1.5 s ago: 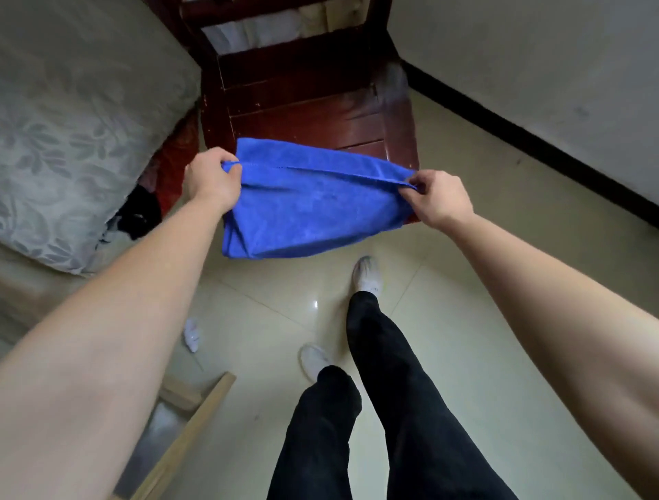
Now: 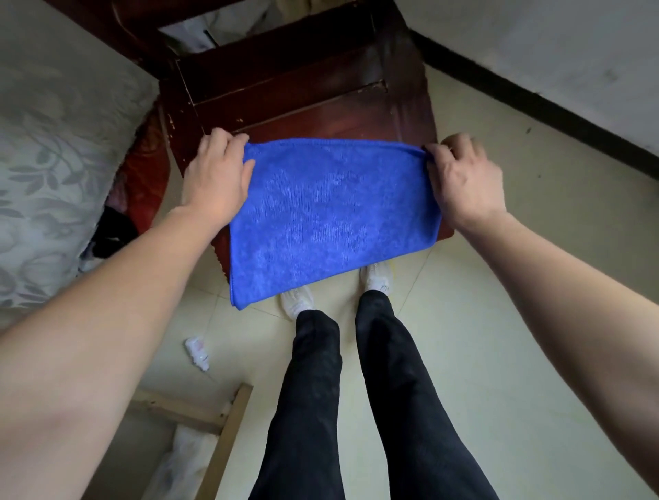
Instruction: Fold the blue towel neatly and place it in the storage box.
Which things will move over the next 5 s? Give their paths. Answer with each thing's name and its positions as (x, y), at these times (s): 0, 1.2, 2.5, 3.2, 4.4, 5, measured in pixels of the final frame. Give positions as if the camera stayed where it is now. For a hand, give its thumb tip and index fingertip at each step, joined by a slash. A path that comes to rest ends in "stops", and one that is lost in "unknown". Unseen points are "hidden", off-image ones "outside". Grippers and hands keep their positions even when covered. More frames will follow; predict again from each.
blue towel: (332, 211) outside (310, 187) (303, 183) (339, 186) (335, 185)
left hand: (249, 161)/(238, 135) outside (195, 174)/(186, 167) (183, 176)/(172, 178) (344, 240)/(329, 149) (344, 241)/(329, 146)
right hand: (435, 160)/(437, 147) outside (394, 108)/(398, 98) (389, 97)/(407, 81) (399, 179)/(435, 136) (408, 173)/(408, 166)

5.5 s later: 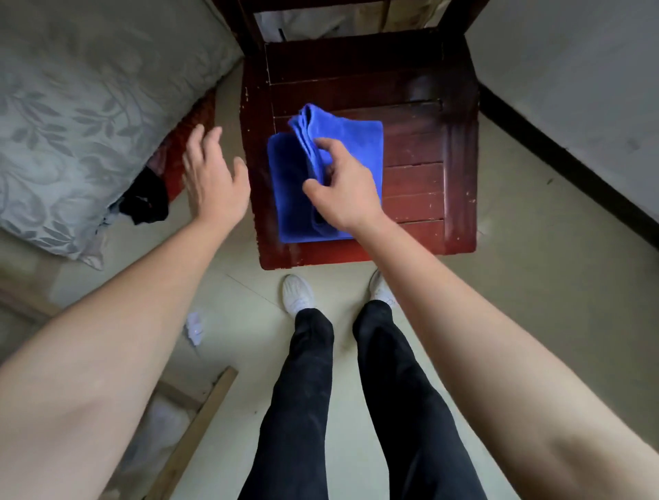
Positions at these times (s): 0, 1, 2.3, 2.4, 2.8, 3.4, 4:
blue towel: (321, 173) (317, 187) (258, 179) (208, 185) hidden hidden outside
left hand: (237, 158)/(215, 129) (308, 232)/(294, 157) (196, 145)/(198, 123) (100, 154)/(87, 91) unknown
right hand: (308, 183)/(314, 143) (333, 235)/(337, 150) (306, 153)/(309, 110) (285, 175)/(266, 69) unknown

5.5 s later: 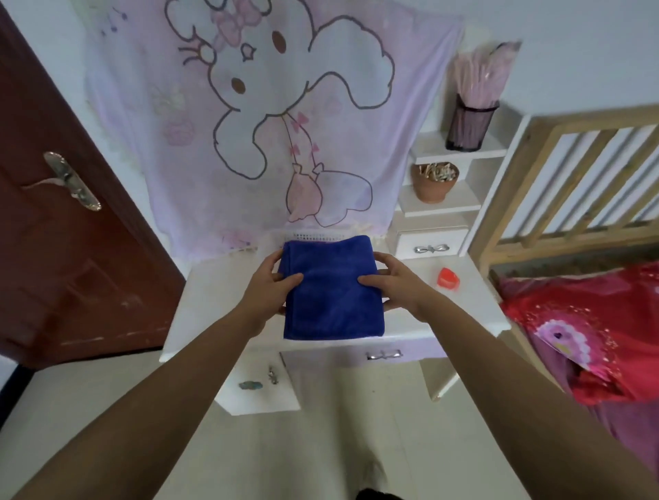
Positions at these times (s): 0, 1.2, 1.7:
blue towel: (332, 288) (305, 262) (305, 263)
left hand: (302, 272)/(289, 249) (285, 257)/(277, 248) (290, 284)/(298, 248)
right hand: (358, 278)/(365, 257) (324, 256)/(332, 250) (316, 286)/(317, 247)

